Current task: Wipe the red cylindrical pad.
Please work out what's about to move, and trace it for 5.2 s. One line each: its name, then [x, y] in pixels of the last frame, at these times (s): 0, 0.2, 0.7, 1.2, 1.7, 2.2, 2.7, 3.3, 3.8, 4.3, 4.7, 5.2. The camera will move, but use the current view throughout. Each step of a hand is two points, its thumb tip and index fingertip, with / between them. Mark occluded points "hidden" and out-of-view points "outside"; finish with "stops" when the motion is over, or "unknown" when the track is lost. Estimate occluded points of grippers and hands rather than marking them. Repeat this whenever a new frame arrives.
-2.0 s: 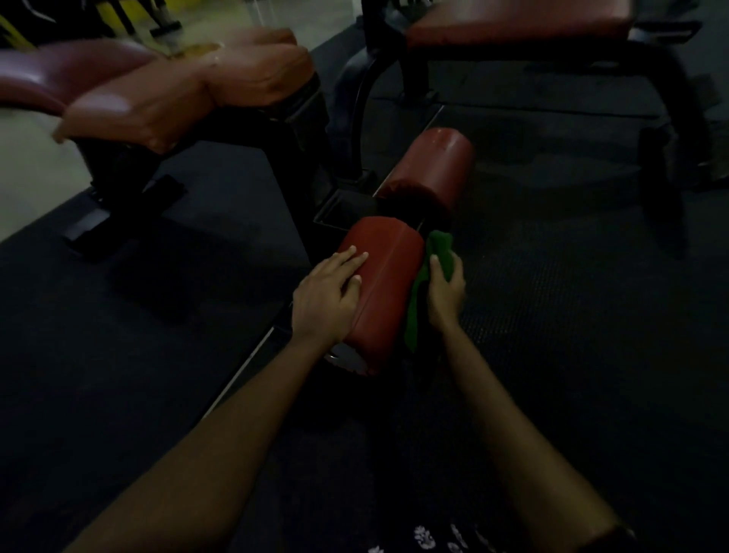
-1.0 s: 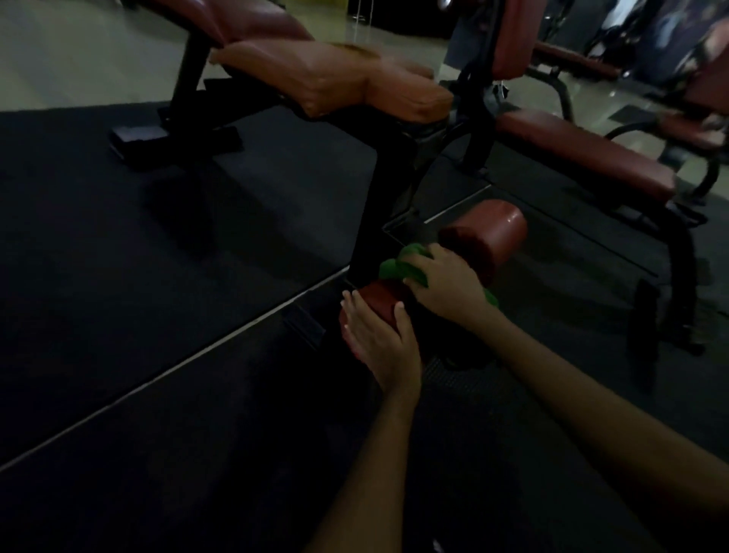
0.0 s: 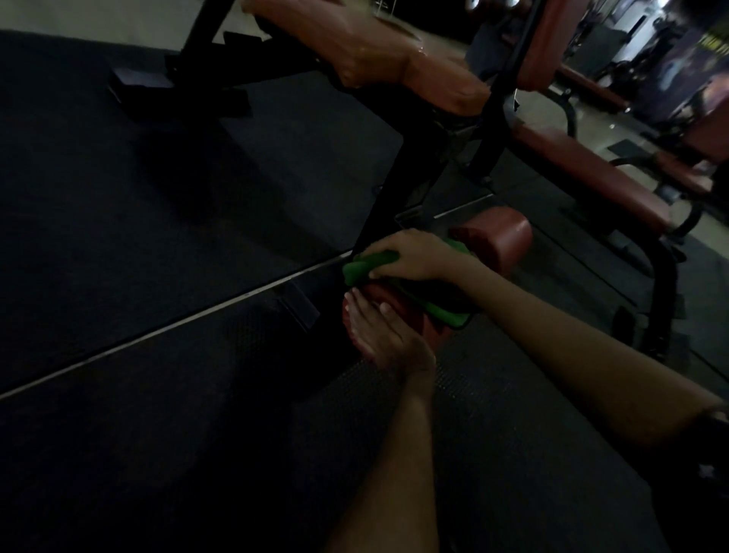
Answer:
green cleaning cloth: [385, 267] [415, 282] [430, 256] [459, 262] [469, 262] [502, 221] [500, 225] [504, 240] [521, 263] [525, 264] [524, 231] [510, 219]
left hand: [380, 298]/[354, 289] [376, 293]/[350, 285] [393, 280]/[381, 275] [397, 280]/[385, 274] [448, 266]/[430, 247] [481, 246]/[467, 214] [488, 255]/[467, 217] [472, 236]/[465, 217] [502, 226]/[470, 222] [488, 235]/[462, 225] stops
right hand: [372, 275]/[364, 253] [411, 300]/[407, 270] [423, 265]/[424, 236] [453, 277]/[467, 257] [466, 273]/[475, 254] [499, 228]/[503, 214] [499, 235]/[498, 218] [502, 254]/[504, 234] [520, 256]/[525, 256] [521, 257]/[526, 258] [519, 240]/[524, 228] [513, 227]/[519, 213]

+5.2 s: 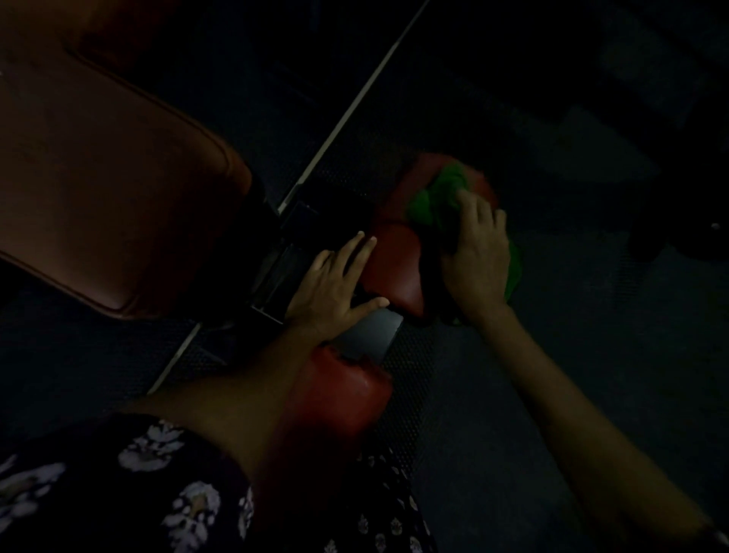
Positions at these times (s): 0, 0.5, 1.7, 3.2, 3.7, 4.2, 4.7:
green cleaning cloth: [444, 203] [406, 189] [463, 178] [483, 248] [476, 178] [424, 203] [413, 216]
left hand: [390, 291]/[367, 236] [391, 291]/[355, 244] [387, 294]/[348, 250] [391, 291]/[353, 240] [392, 290]/[352, 241] [393, 298]/[355, 243] [375, 391]/[367, 346]
right hand: [449, 223]/[461, 183] [405, 213]/[407, 184] [374, 209]/[371, 185] [499, 222]/[503, 221] [454, 197]/[472, 164] [416, 241]/[419, 198] [395, 239]/[409, 167]

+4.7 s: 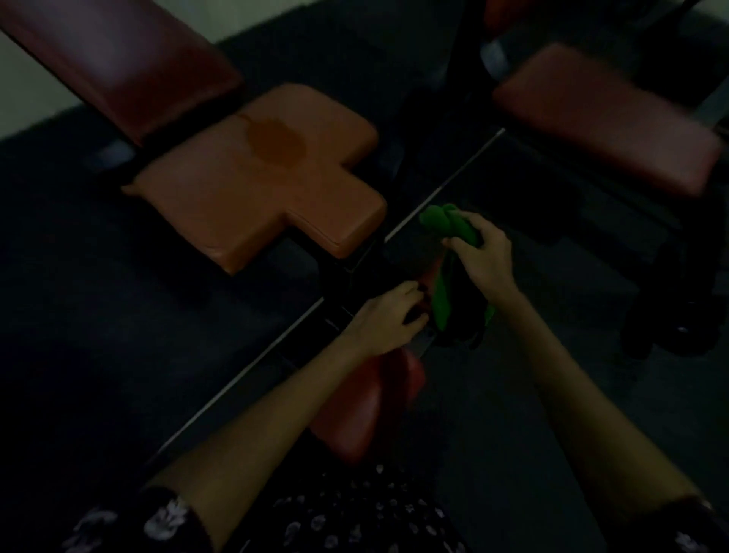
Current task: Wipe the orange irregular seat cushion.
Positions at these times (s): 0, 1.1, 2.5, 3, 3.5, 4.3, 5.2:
green cleaning cloth: [451, 234] [323, 198] [326, 135] [303, 112] [283, 125] [265, 110] [254, 91]
left hand: [426, 315]/[422, 300] [224, 177]/[200, 155] [206, 174]/[210, 148] [188, 152]/[208, 152] [187, 155]/[215, 139] [183, 153]/[211, 134] [175, 109]/[192, 113]
right hand: [443, 240]/[451, 216] [332, 220]/[320, 190] [323, 133]/[335, 111] [301, 115]/[304, 92] [284, 126]/[293, 101] [267, 103]/[274, 79] [248, 93]/[255, 71]

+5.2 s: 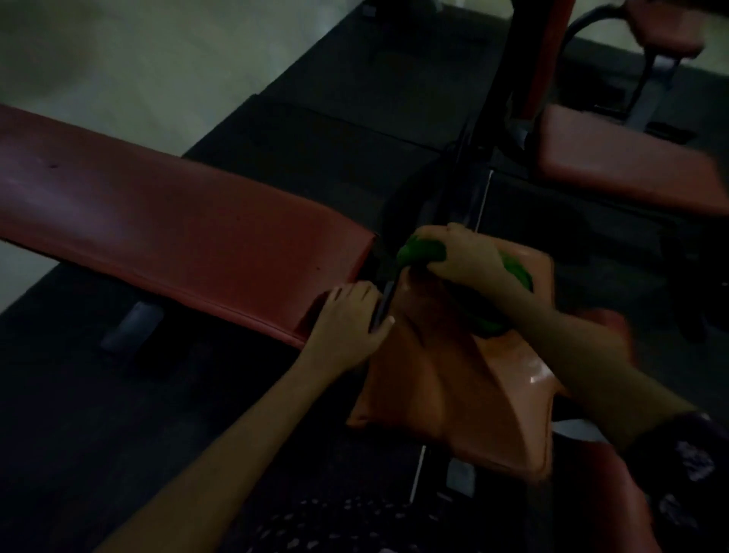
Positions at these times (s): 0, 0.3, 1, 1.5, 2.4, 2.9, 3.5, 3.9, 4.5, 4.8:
green cleaning cloth: [428, 255] [461, 324] [496, 281] [529, 304] [471, 375] [467, 384] [487, 359] [437, 417] [541, 379] [509, 386]
left hand: [394, 314]/[376, 299] [352, 291]/[345, 263] [350, 285]/[337, 256] [353, 284]/[337, 254] [351, 283]/[341, 242] [351, 286]/[340, 244] stops
right hand: [427, 260]/[417, 233] [388, 318]/[384, 286] [424, 264]/[421, 236] [463, 273]/[472, 251] [409, 444]/[376, 398] [394, 429]/[377, 378] [413, 320]/[413, 286] [433, 448]/[415, 399] [557, 389]/[565, 352] [504, 400]/[513, 357]

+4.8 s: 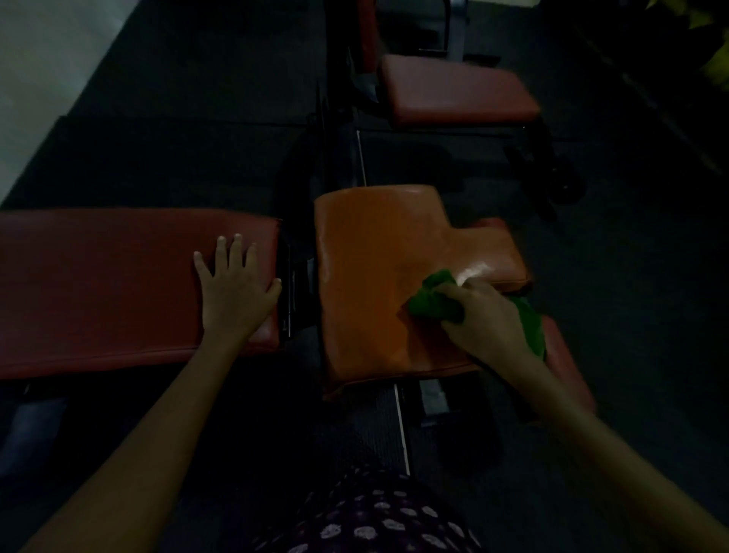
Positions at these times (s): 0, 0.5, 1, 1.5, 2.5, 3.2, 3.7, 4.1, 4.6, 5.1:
green cleaning cloth: [442, 301] [470, 229] [428, 244] [416, 197] [426, 354] [473, 389] [469, 369] [499, 330] [493, 299] [533, 267]
left hand: [275, 279]/[246, 246] [273, 280]/[246, 246] [274, 284]/[246, 251] [277, 280]/[246, 257] [291, 293]/[283, 261] [307, 325]/[321, 287] [310, 333]/[319, 284] [392, 277]/[367, 230] [409, 274]/[389, 237] [407, 252]/[388, 226]
right hand: [443, 313]/[436, 277] [476, 240]/[477, 226] [430, 252]/[432, 232] [362, 193]/[356, 178] [422, 378]/[436, 335] [452, 417]/[459, 401] [453, 366]/[484, 361] [485, 328]/[490, 310] [489, 298]/[496, 293] [521, 261]/[527, 251]

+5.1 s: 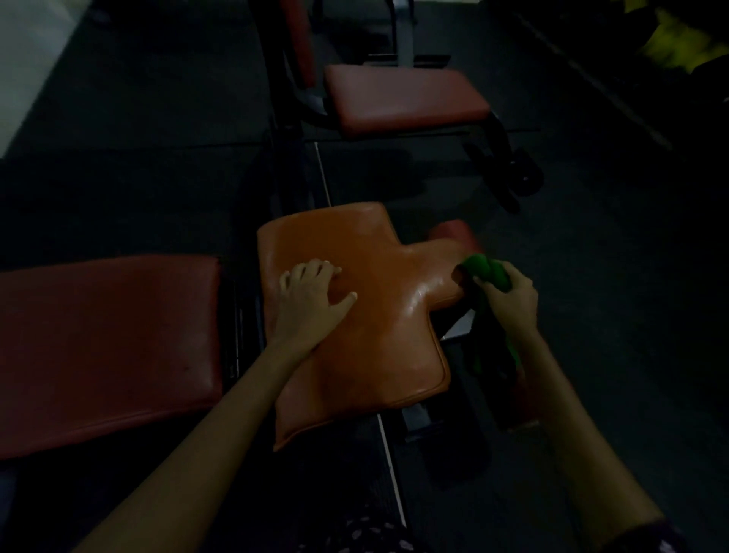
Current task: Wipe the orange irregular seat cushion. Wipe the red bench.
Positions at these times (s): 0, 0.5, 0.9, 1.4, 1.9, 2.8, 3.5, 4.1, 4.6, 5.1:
green cleaning cloth: [486, 277] [423, 237] [395, 198] [351, 199] [308, 205] [301, 200] [137, 343] [116, 300] [83, 337] [74, 336]
left hand: [353, 279]/[333, 253] [345, 253]/[321, 225] [347, 253]/[322, 225] [342, 252]/[314, 224] [340, 248]/[314, 224] [141, 300]/[93, 275] [25, 337]/outside outside outside outside
right hand: [473, 273]/[479, 261] [414, 240]/[405, 229] [391, 192]/[395, 187] [334, 204]/[336, 195] [290, 208]/[291, 205] [244, 248]/[227, 231] [140, 360]/[123, 336] [116, 313]/[101, 286] [70, 342]/[60, 318] [72, 356]/[58, 329]

